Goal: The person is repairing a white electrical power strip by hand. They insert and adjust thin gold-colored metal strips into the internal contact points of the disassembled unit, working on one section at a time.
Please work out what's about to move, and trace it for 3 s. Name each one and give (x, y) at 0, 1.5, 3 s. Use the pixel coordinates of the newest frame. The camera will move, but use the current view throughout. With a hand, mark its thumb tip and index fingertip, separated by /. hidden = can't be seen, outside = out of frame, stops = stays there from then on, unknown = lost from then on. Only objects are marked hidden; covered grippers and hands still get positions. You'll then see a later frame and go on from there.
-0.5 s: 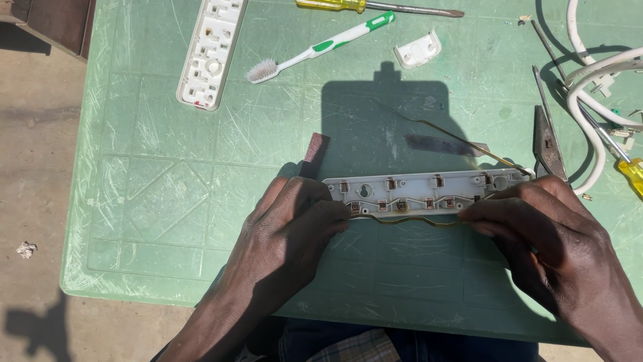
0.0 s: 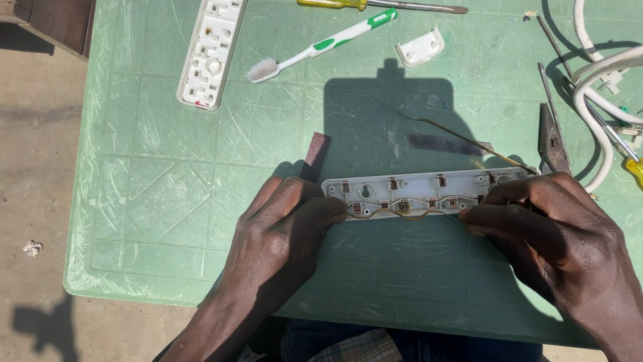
wavy gold metal strip: (404, 214) (411, 205) (448, 206)
left hand: (327, 208)/(345, 211) (342, 214)/(350, 212) (392, 213)/(395, 217)
right hand: (489, 229)/(467, 212) (488, 208)/(479, 195) (524, 224)/(505, 202)

